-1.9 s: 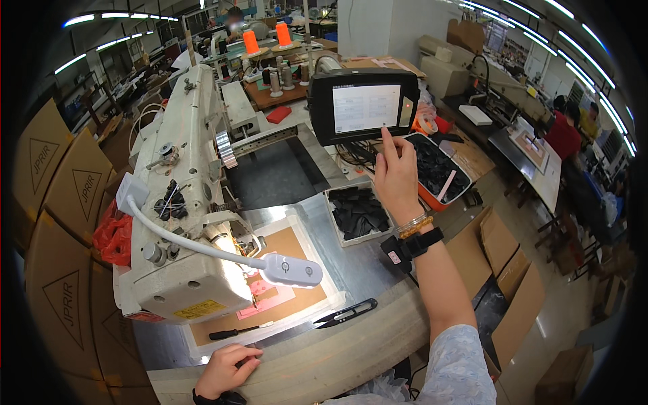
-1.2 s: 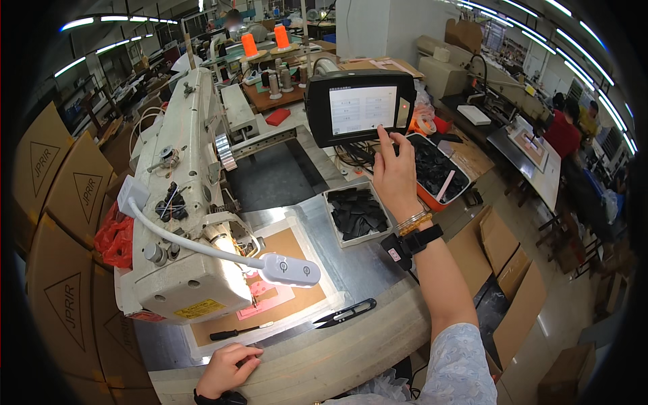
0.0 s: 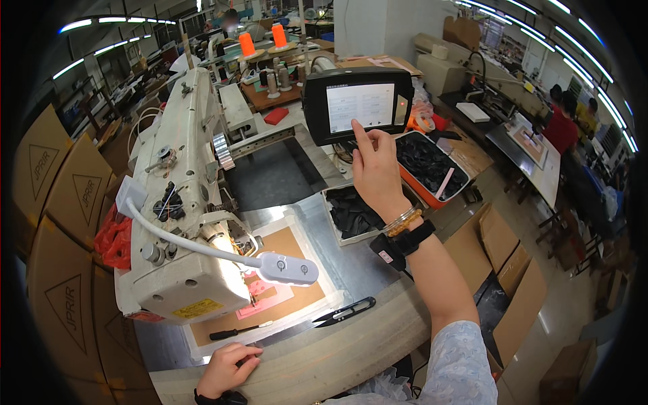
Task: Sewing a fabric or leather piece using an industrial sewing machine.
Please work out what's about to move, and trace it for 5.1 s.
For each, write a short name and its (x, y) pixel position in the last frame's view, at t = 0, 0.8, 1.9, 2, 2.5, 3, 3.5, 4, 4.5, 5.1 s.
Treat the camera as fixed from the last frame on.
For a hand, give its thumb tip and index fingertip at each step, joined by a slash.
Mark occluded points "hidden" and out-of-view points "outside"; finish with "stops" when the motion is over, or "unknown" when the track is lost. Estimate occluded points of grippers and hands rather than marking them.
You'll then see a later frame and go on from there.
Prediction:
right hand: (357, 152)/(355, 121) (357, 145)/(350, 114) (352, 151)/(344, 122) (350, 146)/(342, 115) (343, 137)/(334, 102) (342, 145)/(337, 113) (343, 145)/(337, 115) (385, 150)/(389, 122) (368, 160)/(367, 132) (344, 160)/(336, 134)

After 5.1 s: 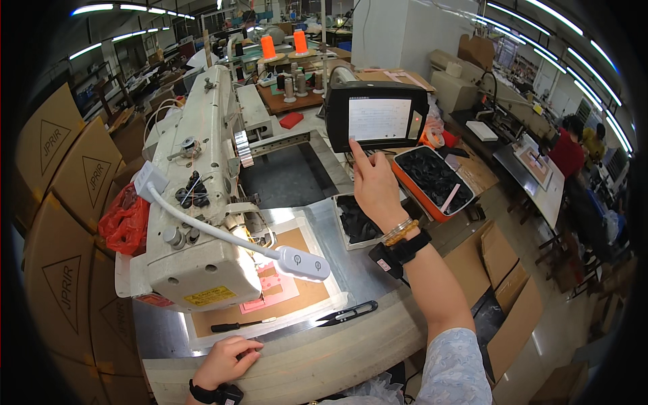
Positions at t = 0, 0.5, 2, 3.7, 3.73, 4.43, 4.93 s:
right hand: (356, 169)/(350, 142) (363, 174)/(354, 144) (327, 253)/(322, 244) (361, 202)/(360, 196) (360, 203)/(359, 197) (361, 239)/(367, 248) (290, 340)/(288, 341)

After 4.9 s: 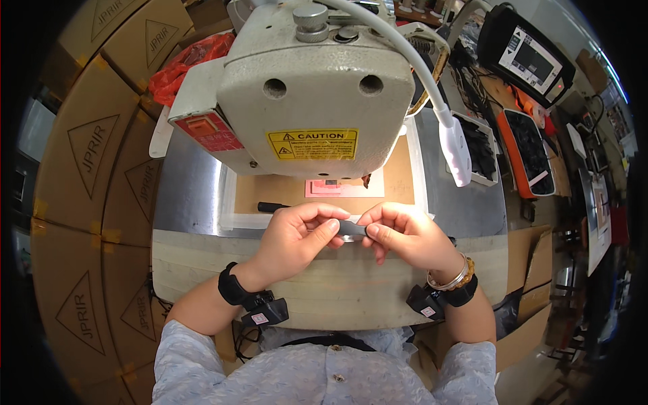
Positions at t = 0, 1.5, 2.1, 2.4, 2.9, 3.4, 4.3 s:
small black fabric tab: (350, 229) (348, 217) (400, 176) (343, 185) hidden hidden hidden
left hand: (337, 223)/(347, 216) (339, 218)/(341, 214) (320, 223)/(323, 216) (311, 203)/(326, 185) (308, 201)/(330, 181) (312, 203)/(334, 183) (316, 198)/(330, 187)
right hand: (368, 227)/(361, 229) (366, 229)/(363, 219) (381, 179)/(382, 177) (364, 189)/(361, 180) (365, 185)/(358, 173) (363, 184)/(358, 175) (367, 191)/(356, 173)

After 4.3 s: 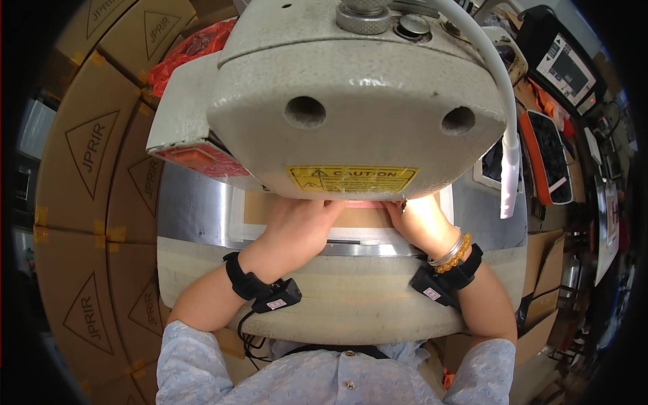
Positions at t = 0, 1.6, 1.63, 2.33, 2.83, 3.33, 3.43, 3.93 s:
black cord: hidden hidden hidden hidden hidden (106, 318) (115, 319) (203, 226)
left hand: (323, 210)/(339, 198) (324, 213)/(349, 195) (325, 212)/(350, 193) (184, 300)/(184, 297) (191, 294)/(192, 294) (80, 304)/(83, 297) (78, 295)/(81, 288) (98, 169)/(102, 168)
right hand: (381, 204)/(370, 183) (393, 202)/(385, 193) (393, 201)/(385, 191) (444, 208)/(432, 196) (447, 259)/(439, 240) (231, 328)/(198, 292) (188, 339)/(154, 288) (358, 279)/(343, 276)

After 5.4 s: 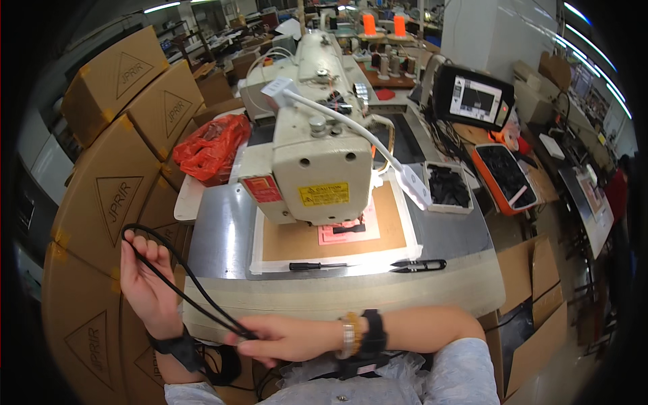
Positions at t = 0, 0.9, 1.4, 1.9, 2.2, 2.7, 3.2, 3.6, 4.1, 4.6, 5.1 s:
black cord: (174, 253) (249, 250) (247, 249) (251, 245) (247, 246) (250, 244) (249, 245) (249, 245) (247, 246) (252, 241) (252, 242)
black-handled screwdriver: (319, 265) (319, 265) (323, 268) (327, 273) (327, 273) (327, 273) (327, 273) (327, 273) (327, 273) (319, 284) (319, 293)
left hand: (122, 244)/(129, 237) (316, 255)/(326, 244) (312, 248)/(314, 247) (313, 241)/(318, 237) (306, 252)/(309, 248) (313, 247)/(317, 244) (315, 244)/(320, 240) (312, 243)/(325, 234) (314, 243)/(329, 237) (330, 255)/(330, 231) (330, 255)/(332, 236)
right hand: (242, 346)/(227, 338) (357, 257)/(360, 261) (367, 237)/(367, 236) (372, 246)/(358, 239) (373, 250)/(358, 240) (365, 244)/(362, 240) (364, 249)/(362, 245) (360, 242)/(366, 240) (354, 244)/(363, 239) (371, 240)/(377, 222) (362, 236)/(362, 218)

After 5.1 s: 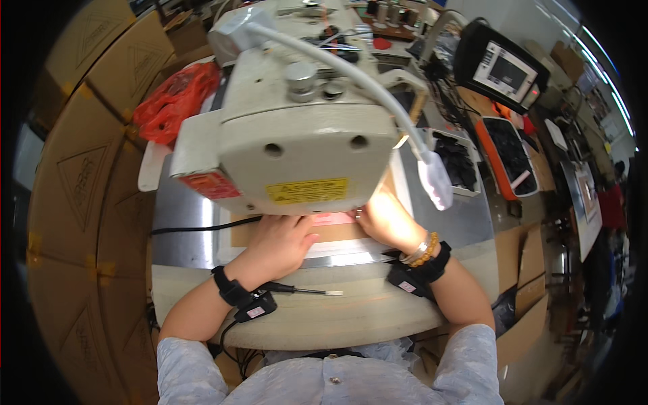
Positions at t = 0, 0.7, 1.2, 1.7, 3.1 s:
left hand: (312, 239)/(315, 215) (304, 242)/(312, 211) (286, 238)/(297, 210) (291, 236)/(302, 207) (302, 224)/(308, 200)
right hand: (351, 214)/(351, 192) (513, 181)/(513, 178) (513, 165)/(515, 169) (521, 161)/(519, 163) (453, 168)/(442, 175)

